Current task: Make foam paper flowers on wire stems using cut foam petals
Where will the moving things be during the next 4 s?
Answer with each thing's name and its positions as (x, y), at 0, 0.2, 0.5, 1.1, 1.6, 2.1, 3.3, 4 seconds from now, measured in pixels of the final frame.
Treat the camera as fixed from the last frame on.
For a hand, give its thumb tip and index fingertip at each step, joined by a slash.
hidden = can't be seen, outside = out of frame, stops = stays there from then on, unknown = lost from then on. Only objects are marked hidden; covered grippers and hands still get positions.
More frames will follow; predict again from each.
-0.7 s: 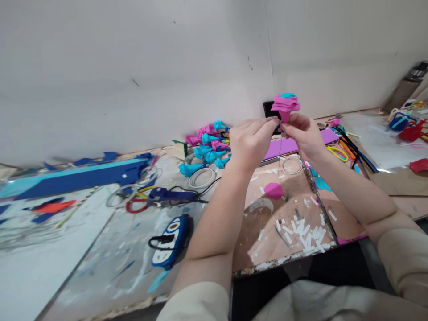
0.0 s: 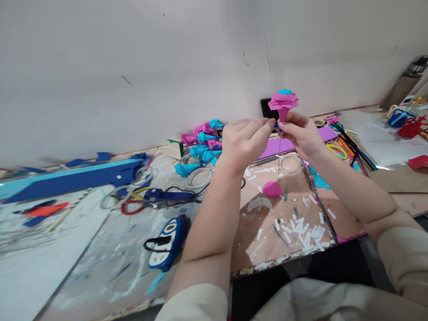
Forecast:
left hand: (271, 129)/(272, 124) (270, 129)/(272, 124) (272, 130)/(274, 124) (270, 132)/(274, 128) (268, 130)/(272, 126) (279, 126)/(275, 119) (284, 125)/(273, 112) (292, 133)/(290, 136)
right hand: (275, 123)/(280, 123) (273, 125)/(280, 125) (274, 121)/(281, 123) (272, 126)/(279, 125) (271, 128)/(278, 127) (275, 122)/(279, 120) (275, 126)/(285, 116) (281, 120)/(292, 113)

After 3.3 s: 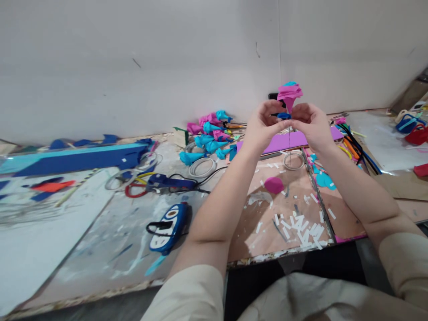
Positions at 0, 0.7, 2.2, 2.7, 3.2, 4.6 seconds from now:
pink and blue foam flower on wire stem: (290, 95) (295, 89) (203, 123) (204, 123) stops
left hand: (292, 121)/(282, 107) (300, 130)/(297, 133) (223, 125)/(223, 126) (225, 121)/(221, 125) (242, 118)/(240, 114) (275, 184)/(276, 176)
right hand: (283, 121)/(293, 112) (290, 116)/(301, 109) (275, 158)/(271, 153) stops

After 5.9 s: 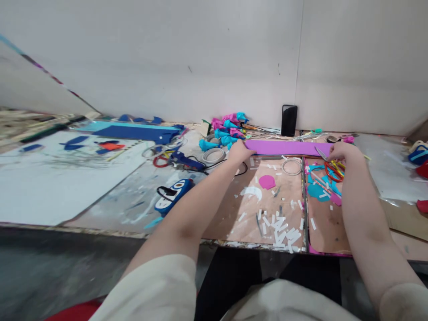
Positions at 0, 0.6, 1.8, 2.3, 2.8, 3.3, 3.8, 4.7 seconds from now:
scissors with red and yellow handles: (331, 165) (330, 164) (330, 167) (335, 161) (296, 159) (242, 177) (236, 168) (238, 164)
left hand: (257, 153)/(246, 145) (259, 138)/(255, 137) (255, 145)/(252, 144) (254, 149)/(255, 144) (247, 147)/(248, 141) (242, 141)/(245, 135) (239, 140)/(242, 134) (237, 144)/(239, 136)
right hand: (329, 161)/(330, 159) (328, 161)/(331, 158) (330, 172)/(335, 167) (336, 167)/(341, 166) (303, 148)/(292, 165) (248, 166)/(240, 185) (241, 156)/(234, 175) (236, 155)/(235, 170)

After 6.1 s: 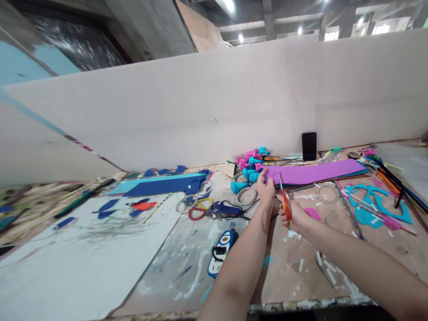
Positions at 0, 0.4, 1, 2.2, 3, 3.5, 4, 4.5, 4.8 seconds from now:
scissors with red and yellow handles: (284, 200) (285, 200) (286, 201) (283, 195) (282, 192) stops

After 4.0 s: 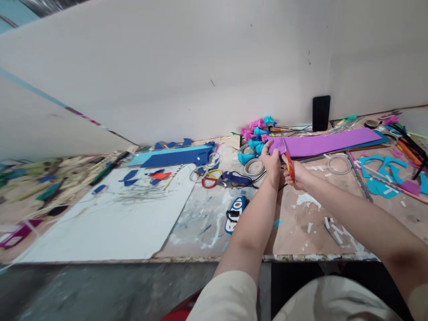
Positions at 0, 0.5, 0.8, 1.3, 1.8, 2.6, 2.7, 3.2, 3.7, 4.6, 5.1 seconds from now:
scissors with red and yellow handles: (289, 162) (289, 162) (289, 162) (293, 156) (325, 154) (368, 151) (366, 150) (362, 147) (361, 147) (361, 149) (347, 151)
small purple foam rectangle: hidden hidden hidden (275, 145) (275, 141) (284, 138) (286, 136) (296, 184) (311, 194) (310, 201) (311, 202)
left hand: (276, 150)/(273, 141) (275, 151)/(272, 140) (275, 150)/(272, 140) (273, 149)/(270, 140) (277, 146)/(275, 140) (285, 145)/(281, 140) (287, 144)/(284, 139) (297, 194)/(292, 184) (306, 210)/(305, 195) (308, 206)/(305, 198) (321, 184)/(332, 171)
right hand: (283, 153)/(286, 167) (282, 154)/(285, 167) (282, 154)/(286, 167) (289, 146)/(289, 161) unknown

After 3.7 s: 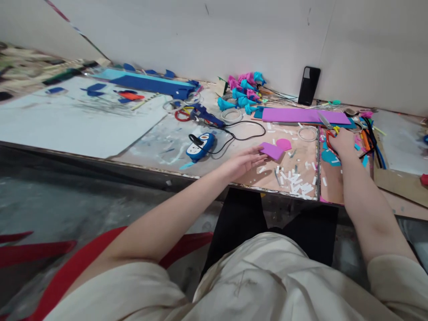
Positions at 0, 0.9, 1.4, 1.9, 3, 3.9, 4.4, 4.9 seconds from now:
scissors with red and yellow handles: (331, 130) (330, 132) (317, 127) (304, 133) (316, 123) (335, 123) stops
round pink foam petal: (284, 144) (284, 144) (285, 145) (282, 144) (280, 131) (276, 129) stops
thin white tape roll: (308, 134) (308, 134) (308, 134) hidden (306, 130) (320, 122) stops
left hand: (259, 156)/(265, 148) (262, 153)/(264, 149) (284, 147)/(298, 140) (280, 143)/(284, 145) (282, 128)/(286, 126) (305, 139)/(304, 130) (312, 139)/(314, 133) (313, 144)/(316, 145)
right hand: (331, 133)/(338, 135) (329, 134)/(337, 136) (312, 137)/(316, 130) (309, 142)/(308, 135) (307, 134)/(315, 129) (320, 123)/(329, 125) stops

